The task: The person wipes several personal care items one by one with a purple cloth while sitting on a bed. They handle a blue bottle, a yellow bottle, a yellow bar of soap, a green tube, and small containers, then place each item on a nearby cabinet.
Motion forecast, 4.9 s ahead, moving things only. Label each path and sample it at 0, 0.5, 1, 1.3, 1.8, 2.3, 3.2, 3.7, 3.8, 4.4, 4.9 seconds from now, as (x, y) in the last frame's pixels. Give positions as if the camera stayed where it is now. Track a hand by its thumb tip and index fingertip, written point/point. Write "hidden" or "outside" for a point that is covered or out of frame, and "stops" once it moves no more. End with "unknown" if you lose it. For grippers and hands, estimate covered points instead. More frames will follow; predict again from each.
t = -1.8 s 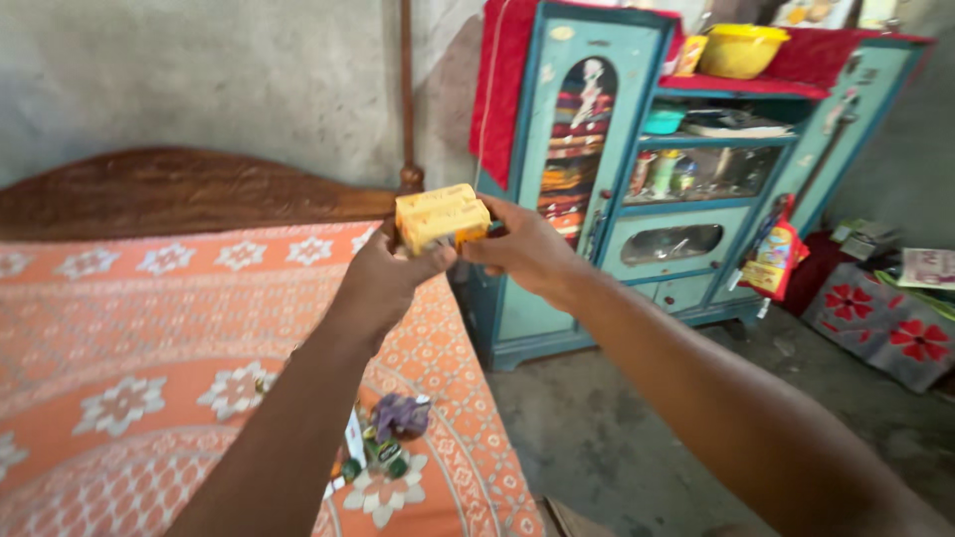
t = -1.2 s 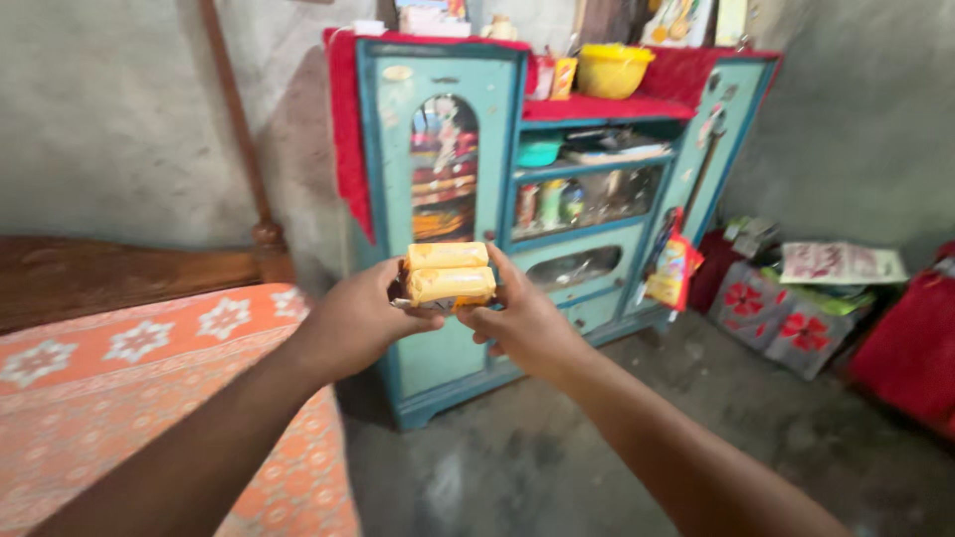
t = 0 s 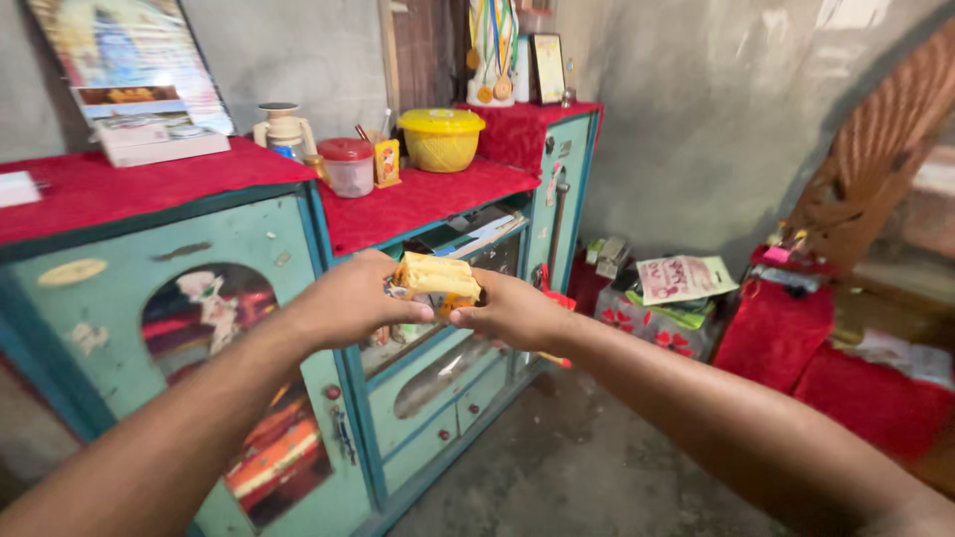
yellow wrapped soap bars: (437, 279) (443, 211) (414, 142) (412, 151) (417, 163) (408, 176) (410, 181) (417, 165) stops
left hand: (432, 319)/(417, 310) (438, 229)/(432, 221) (417, 154)/(403, 143) (409, 159)/(398, 137) (409, 149)/(402, 151) (408, 137)/(402, 146) (409, 150)/(406, 158) (437, 193)/(434, 209) (449, 200)/(445, 212) (598, 330)/(574, 336) outside
right hand: (451, 324)/(446, 299) (454, 231)/(451, 214) (429, 154)/(419, 136) (424, 167)/(415, 147) (421, 169)/(419, 156) (409, 178)/(412, 182) (415, 179)/(423, 176) (443, 191)/(449, 191) (453, 206)/(459, 206) (624, 308)/(618, 305) outside

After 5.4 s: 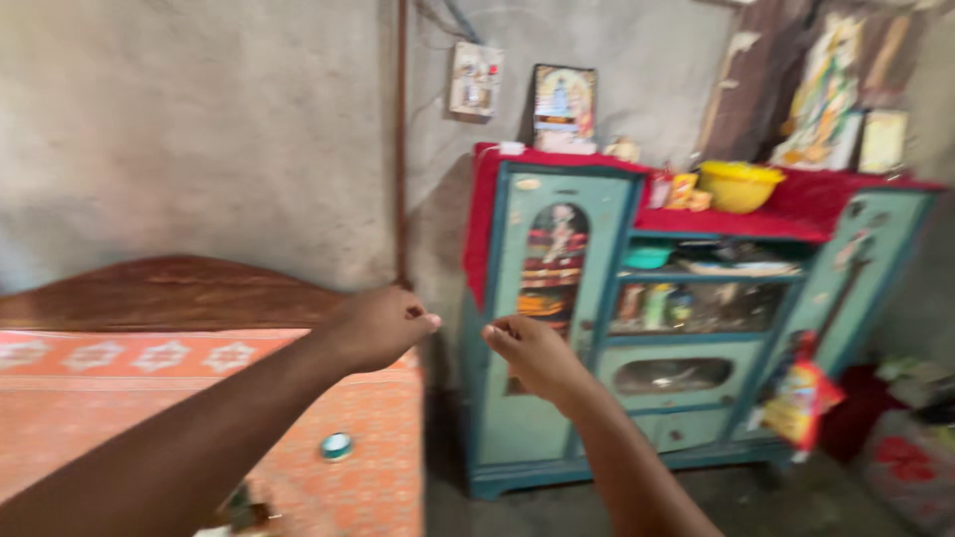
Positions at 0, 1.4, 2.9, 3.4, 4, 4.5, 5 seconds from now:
white bottle with red cap: hidden hidden (190, 536) outside (183, 536) outside outside
left hand: (433, 324)/(411, 335) (135, 513)/(160, 511) outside outside outside outside/(167, 534) outside/(188, 533)
right hand: (485, 328)/(489, 340) outside outside/(202, 529) outside/(212, 517) outside/(196, 510) outside/(183, 531) outside/(243, 524)

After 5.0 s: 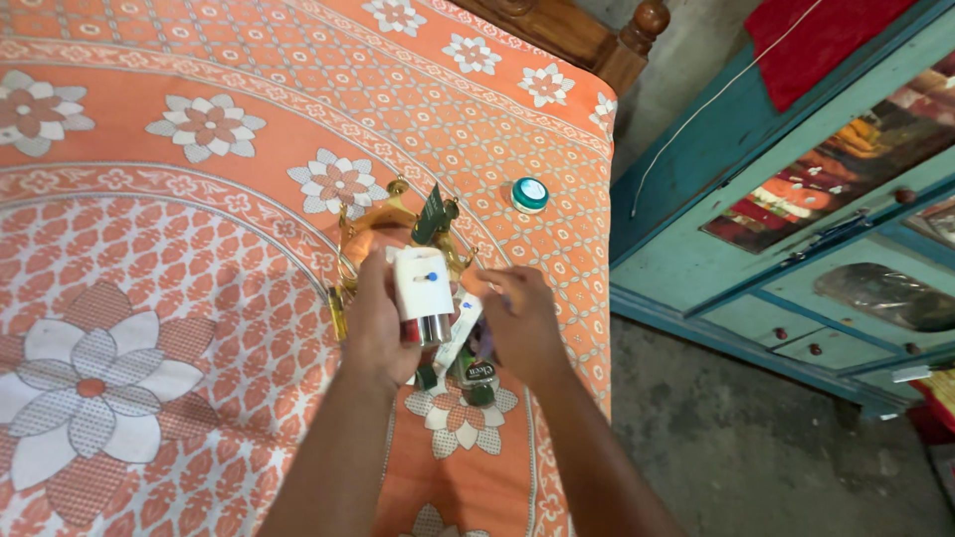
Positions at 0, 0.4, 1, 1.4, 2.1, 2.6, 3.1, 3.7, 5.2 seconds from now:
white bottle with red cap: (424, 294) (415, 287) (377, 278) (311, 267) (338, 291) (301, 300) stops
purple cloth: (486, 343) (507, 317) (534, 342) (515, 374) (521, 408) (521, 408) (521, 408) (521, 408) (477, 320)
dark green tube with gold cap: (430, 218) (430, 218) (430, 218) (430, 218) (430, 218) (421, 220) (405, 246) (486, 309) (456, 284)
left hand: (375, 251)/(425, 260) (372, 262)/(398, 258) (341, 244)/(359, 246) (243, 243)/(294, 237) (325, 261)/(298, 271) (240, 256)/(231, 240) (238, 244)/(239, 230) (470, 274)/(498, 296) (435, 281)/(460, 270)
right hand: (485, 295)/(482, 277) (512, 343)/(503, 315) (553, 328)/(539, 329) (514, 339)/(524, 351) (481, 355)/(490, 361) (414, 228)/(428, 191) (422, 238)/(414, 223) (498, 264)/(501, 258) (468, 348)/(487, 297)

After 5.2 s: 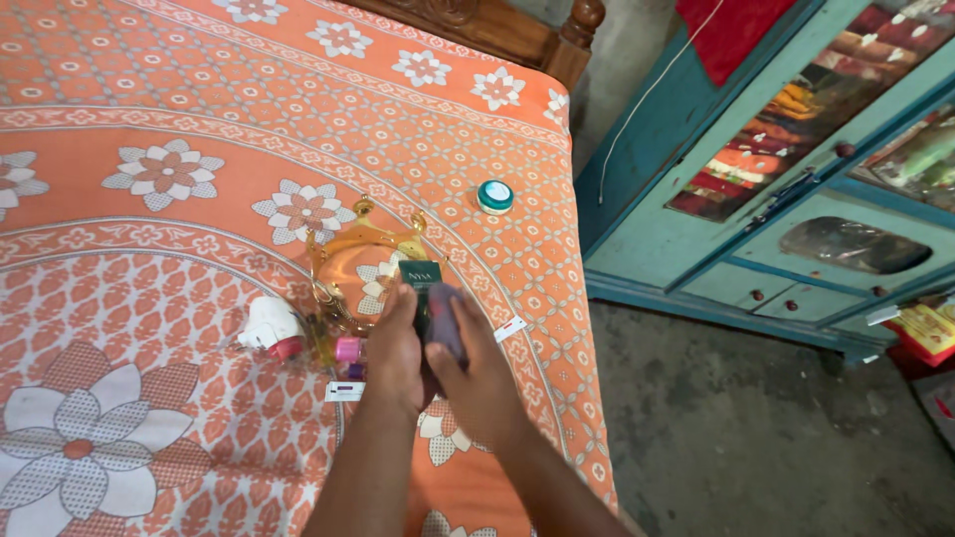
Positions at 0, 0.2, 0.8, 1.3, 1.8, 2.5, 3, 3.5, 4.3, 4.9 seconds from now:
purple cloth: (445, 324) (426, 320) (420, 322) (449, 293) (435, 338) (511, 360) (535, 385) (506, 407) (519, 401) (522, 319)
dark green tube with gold cap: (421, 292) (420, 288) (410, 297) (421, 292) (395, 296) (397, 306) (395, 308) (405, 322) (434, 335) (435, 325)
small green hair oil bottle: (458, 372) (458, 372) (458, 372) (458, 372) (458, 372) (458, 372) (458, 372) (491, 353) (473, 331) (473, 318)
left hand: (400, 291)/(423, 278) (403, 289)/(428, 283) (371, 287)/(420, 283) (407, 279)/(433, 278) (387, 286)/(412, 284) (388, 280)/(403, 277) (388, 269)/(398, 278) (401, 279)/(423, 282) (431, 289)/(455, 297) (412, 281)/(452, 285)
right hand: (434, 351)/(448, 300) (428, 353)/(433, 309) (418, 351)/(421, 311) (437, 298)/(445, 270) (418, 376)/(429, 313) (498, 378)/(509, 349) (466, 410)/(495, 387) (515, 345)/(519, 334) (512, 368)/(519, 344) (528, 343)/(527, 307)

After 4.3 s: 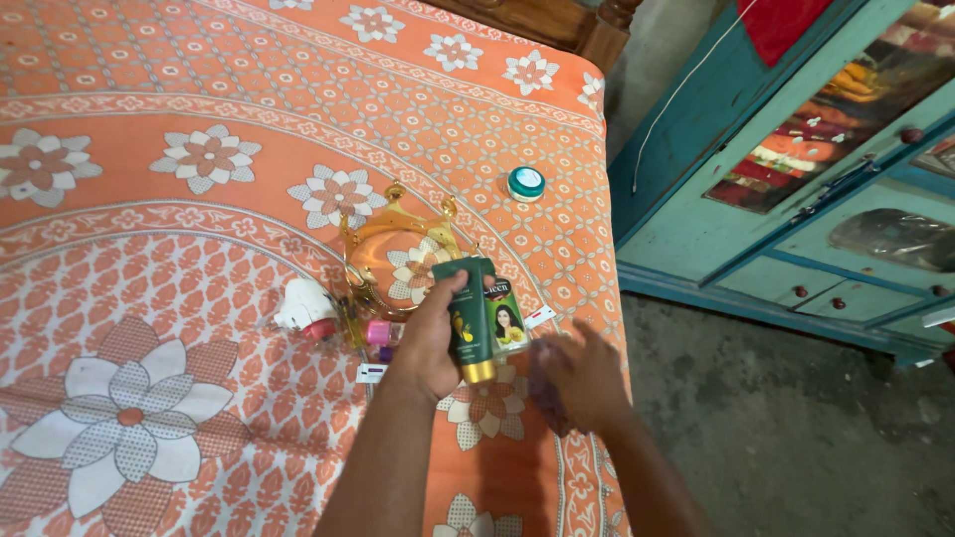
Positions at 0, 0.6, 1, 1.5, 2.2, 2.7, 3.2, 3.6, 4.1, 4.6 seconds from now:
purple cloth: (548, 388) (556, 304) (525, 281) (500, 323) (565, 346) (618, 445) (833, 391) (646, 293) (558, 369) hidden
dark green tube with gold cap: (467, 318) (467, 309) (482, 319) (454, 311) (471, 282) (528, 316) (653, 288) (567, 247) (699, 179) outside
small green hair oil bottle: (503, 315) (505, 302) (491, 297) (471, 289) (507, 261) (596, 327) (690, 294) (605, 218) (721, 174) outside
left hand: (463, 271)/(486, 280) (444, 262)/(484, 268) (466, 270)/(495, 291) (424, 266)/(450, 263) (468, 240)/(480, 233) (601, 269)/(539, 209) (666, 345)/(702, 268) (596, 292)/(593, 212) (752, 159)/(729, 148) outside
right hand: (542, 354)/(549, 330) (561, 329)/(561, 293) (514, 323)/(511, 278) (496, 326)/(506, 277) (570, 327)/(563, 287) (603, 357)/(582, 338) (818, 272)/(758, 219) (642, 229)/(612, 245) (676, 269)/(668, 239) outside

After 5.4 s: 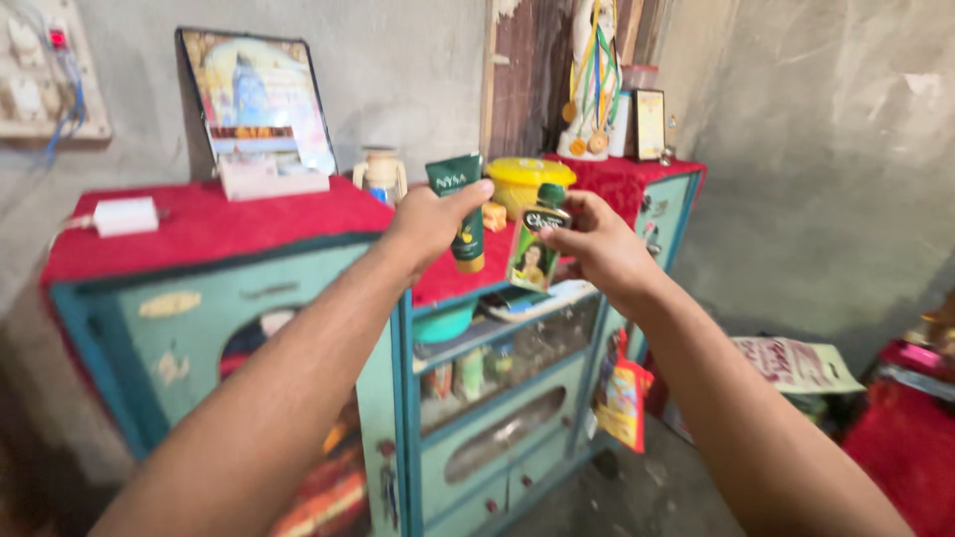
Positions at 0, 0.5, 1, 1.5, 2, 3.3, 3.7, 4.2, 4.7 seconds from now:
dark green tube with gold cap: (461, 212) (461, 148) (430, 173) (437, 188) (451, 195) (438, 192) stops
small green hair oil bottle: (537, 243) (488, 169) (442, 205) stops
left hand: (486, 186)/(487, 199) (449, 127)/(442, 124) (424, 154)/(416, 147) (432, 171)/(425, 167) (448, 166)/(439, 161) (485, 206)/(481, 211) (496, 324)/(493, 328) outside unknown
right hand: (544, 229)/(549, 202) (489, 175)/(485, 161) (438, 209)/(428, 199) (444, 186)/(435, 188) (449, 196)/(444, 196) (509, 221)/(505, 210) (549, 353)/(543, 323) outside unknown

